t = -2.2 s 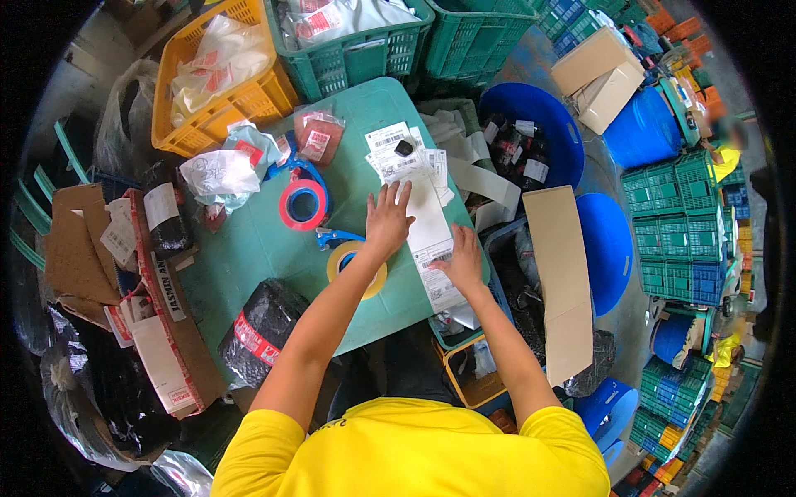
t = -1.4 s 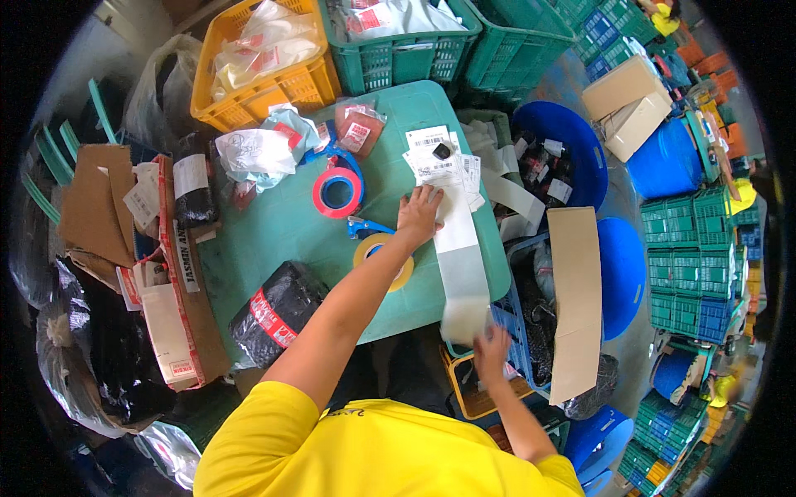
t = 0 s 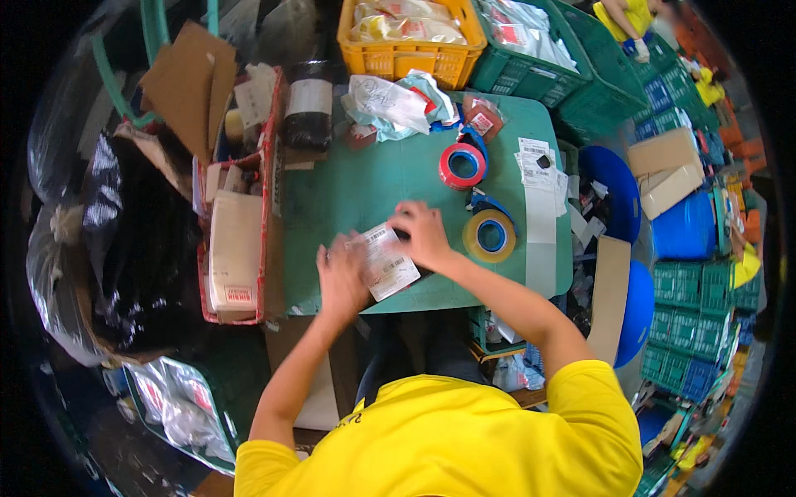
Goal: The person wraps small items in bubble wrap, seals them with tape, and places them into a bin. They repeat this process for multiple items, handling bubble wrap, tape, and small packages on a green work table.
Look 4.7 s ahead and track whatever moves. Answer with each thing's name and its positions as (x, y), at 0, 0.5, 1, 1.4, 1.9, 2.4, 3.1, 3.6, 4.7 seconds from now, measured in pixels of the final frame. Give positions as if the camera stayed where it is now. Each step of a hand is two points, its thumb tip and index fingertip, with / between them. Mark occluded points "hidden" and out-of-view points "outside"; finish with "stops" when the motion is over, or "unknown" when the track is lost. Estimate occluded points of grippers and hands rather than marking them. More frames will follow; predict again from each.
large black wrapped parcel: (381, 258) (371, 259) (547, 217) (656, 191) (606, 288) (621, 349) (655, 307) hidden hidden
white shipping label: (384, 261) (367, 259) (561, 233) (656, 220) (580, 303) hidden hidden hidden hidden
left hand: (373, 280)/(366, 252) (308, 253)/(329, 242) (560, 225)/(554, 194) (679, 168)/(668, 159) (617, 273)/(610, 252) (618, 295)/(618, 288) (521, 293)/(532, 279) (529, 298)/(537, 283) (393, 296)/(402, 274)
right hand: (389, 254)/(391, 222) (400, 239)/(416, 228) (567, 248)/(534, 226) (657, 239)/(651, 223) (592, 317)/(582, 300) (621, 354)/(625, 325) (527, 268)/(529, 268) (537, 290)/(538, 280) (442, 287)/(442, 283)

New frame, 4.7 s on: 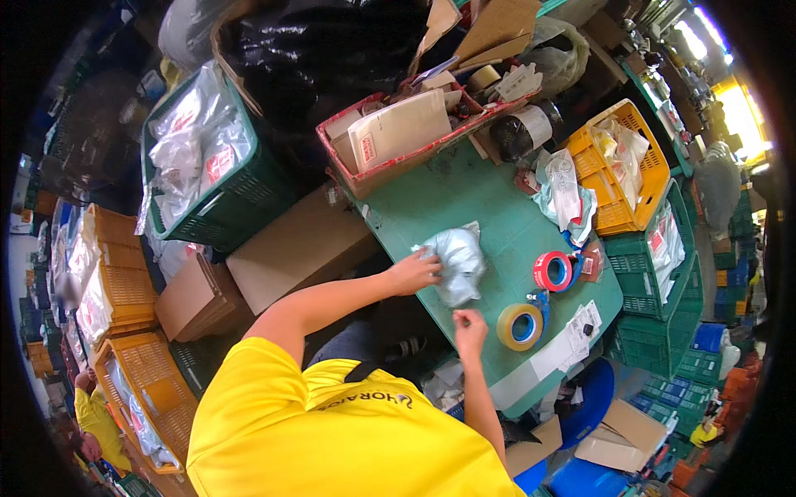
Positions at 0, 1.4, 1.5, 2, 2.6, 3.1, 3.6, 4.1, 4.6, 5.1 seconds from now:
pale blue plastic pouch: (455, 263) (445, 346) (461, 373) (480, 286) (455, 255) (449, 285) (432, 238) (435, 258) (447, 251) hidden
small brown cardboard sheet: hidden (438, 241) (478, 273) (531, 280) (531, 280) (527, 254) (498, 248) (468, 271) (477, 274) (476, 288)
left hand: (428, 285)/(452, 281) (368, 298)/(389, 269) (441, 303)/(456, 275) (458, 282)/(462, 274) (446, 236)/(444, 212) (445, 287)/(453, 268) (426, 289)/(461, 252) (431, 290)/(454, 276) (438, 293)/(448, 281) (436, 287)/(462, 262)
right hand: (459, 319)/(461, 317) (453, 344)/(451, 333) (458, 372)/(460, 360) (490, 318)/(500, 304) (469, 272)/(489, 280) (422, 310)/(430, 302) (464, 254)/(478, 240) (462, 294)/(465, 287) (437, 311)/(471, 280) (521, 334)/(544, 334)

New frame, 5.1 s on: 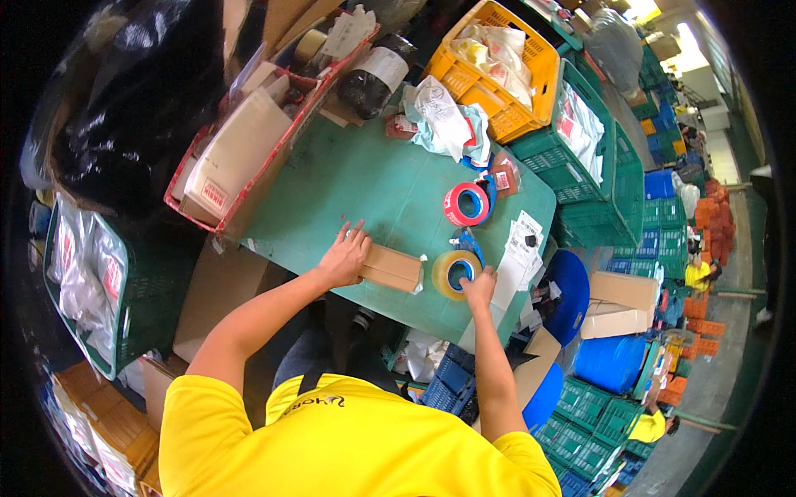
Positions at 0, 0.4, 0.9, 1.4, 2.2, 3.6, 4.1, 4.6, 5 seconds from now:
clear tape roll in blue dispenser: (456, 273) (431, 254) (399, 316) (480, 291) (466, 283) stops
small brown cardboard sheet: (391, 267) (387, 256) (397, 249) (388, 250) stops
black bubble wrap sheet: hidden hidden hidden hidden hidden (386, 317) (344, 222) (332, 198) (331, 198)
left hand: (358, 275)/(369, 240) (370, 271)/(368, 241) (373, 272)/(389, 227) (324, 295)/(315, 285) (327, 264)/(326, 246) (373, 341)/(366, 331) (341, 191)/(326, 174) (321, 196)/(316, 183) (299, 166)/(292, 166)
right hand: (464, 275)/(487, 265) (443, 241)/(450, 221) (398, 299)/(408, 280) (509, 284)/(500, 275) (333, 273)/(336, 271) (418, 308)/(404, 299) (391, 250)/(388, 251) (375, 212)/(392, 202) (358, 205)/(368, 200)

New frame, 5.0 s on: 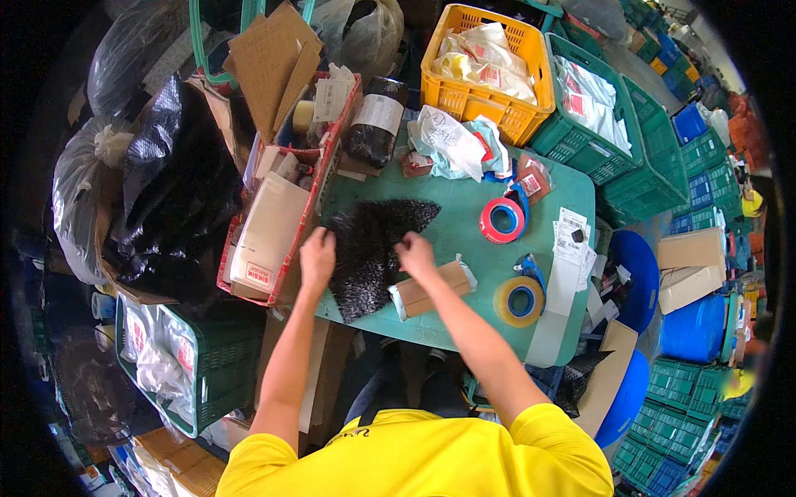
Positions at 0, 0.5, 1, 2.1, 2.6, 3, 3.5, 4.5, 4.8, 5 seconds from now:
red tape roll in blue dispenser: (502, 220) (502, 220) (502, 220) (502, 220) (502, 220) (502, 220) (502, 220) (431, 294) (431, 296) (416, 274)
pale blue plastic pouch: (398, 301) (448, 320) (496, 336) hidden hidden hidden hidden hidden hidden hidden
small brown cardboard sheet: (432, 288) (427, 294) (495, 374) (402, 296) hidden hidden hidden hidden hidden hidden
black bubble wrap sheet: (369, 251) (395, 236) (406, 278) (409, 285) (406, 303) (410, 300) (412, 298) (420, 269) (403, 254) (405, 226)
left hand: (329, 230)/(325, 231) (366, 261)/(386, 238) (426, 297)/(426, 266) (392, 304)/(383, 291) (400, 322)/(405, 299) (402, 328)/(408, 290) (384, 330)/(390, 292) (402, 308)/(390, 277) (388, 280)/(378, 249) (377, 258)/(368, 229)
right hand: (398, 250)/(406, 243) (442, 295)/(431, 264) (485, 379)/(495, 354) (423, 298)/(428, 298) (416, 295)/(414, 293) (423, 317)/(417, 291) (484, 253)/(503, 253) (425, 307)/(433, 287) (419, 306)/(429, 280) (406, 292)/(415, 270)

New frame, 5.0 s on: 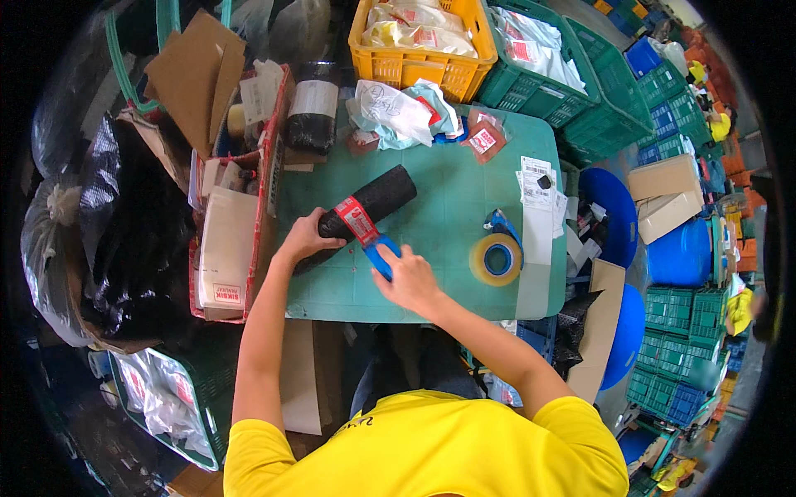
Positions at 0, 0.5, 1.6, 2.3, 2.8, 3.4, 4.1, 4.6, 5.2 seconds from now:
clear tape roll in blue dispenser: (496, 258) (496, 258) (496, 258) (467, 208) (476, 313) (456, 251) (456, 307) (473, 274) (480, 263)
red tape roll in blue dispenser: (383, 255) (427, 210) (433, 198) stops
black bubble wrap sheet: (363, 207) (354, 201) (372, 265) (388, 274) (385, 266) (380, 257) (368, 248) (367, 247) (384, 286)
left hand: (342, 246)/(326, 218) (361, 225)/(333, 190) (370, 273)/(360, 268) (404, 273)/(373, 246) (385, 265)/(361, 243) (371, 246)/(355, 233) (347, 244)/(334, 226) (332, 241)/(346, 222) (389, 313)/(370, 279)
right hand: (377, 275)/(381, 251) (430, 223)/(444, 196) (389, 270)/(395, 248) (458, 180)/(458, 170) (414, 276)/(445, 268) (424, 231)/(437, 216) (416, 295)/(434, 279) (473, 248)/(468, 241) (413, 264)/(396, 264)

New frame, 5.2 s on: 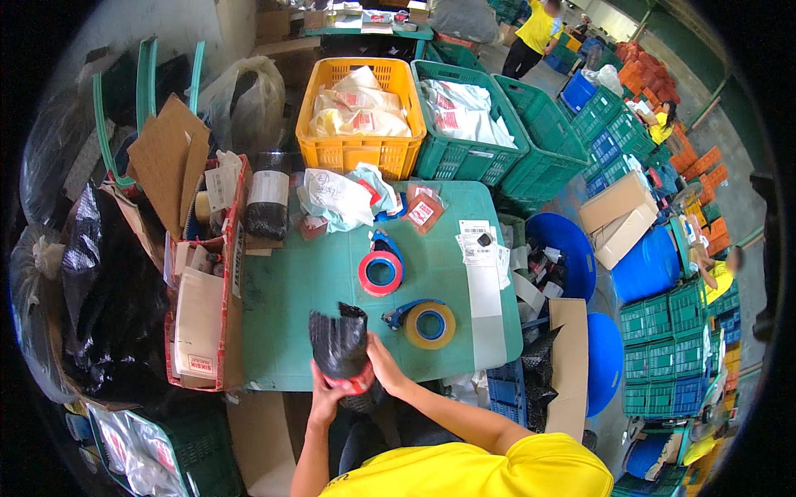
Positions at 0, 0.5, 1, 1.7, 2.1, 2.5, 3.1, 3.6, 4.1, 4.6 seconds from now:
clear tape roll in blue dispenser: (428, 323) (428, 323) (428, 323) (430, 326) (339, 301) (424, 393) (397, 325) (361, 335) (318, 333) (380, 365)
black bubble wrap sheet: (342, 355) (330, 337) (333, 342) (354, 343) (363, 353) (356, 345) (351, 349) (343, 341) (316, 305) (307, 313)
left hand: (349, 379)/(329, 351) (356, 367)/(315, 337) (335, 357)/(334, 347) (349, 342)/(338, 333) (363, 355)/(319, 336) (348, 349)/(338, 332) (342, 343)/(327, 330) (333, 340)/(307, 323) (287, 267)/(296, 276) (300, 275)/(301, 283)
right hand: (366, 334)/(352, 335) (357, 363)/(352, 351) (350, 353)/(339, 341) (433, 321)/(439, 296) (317, 282)/(337, 275) (382, 380)/(403, 363) (378, 312)/(389, 295) (330, 317)/(345, 302) (327, 321)/(332, 296) (378, 350)/(375, 329)

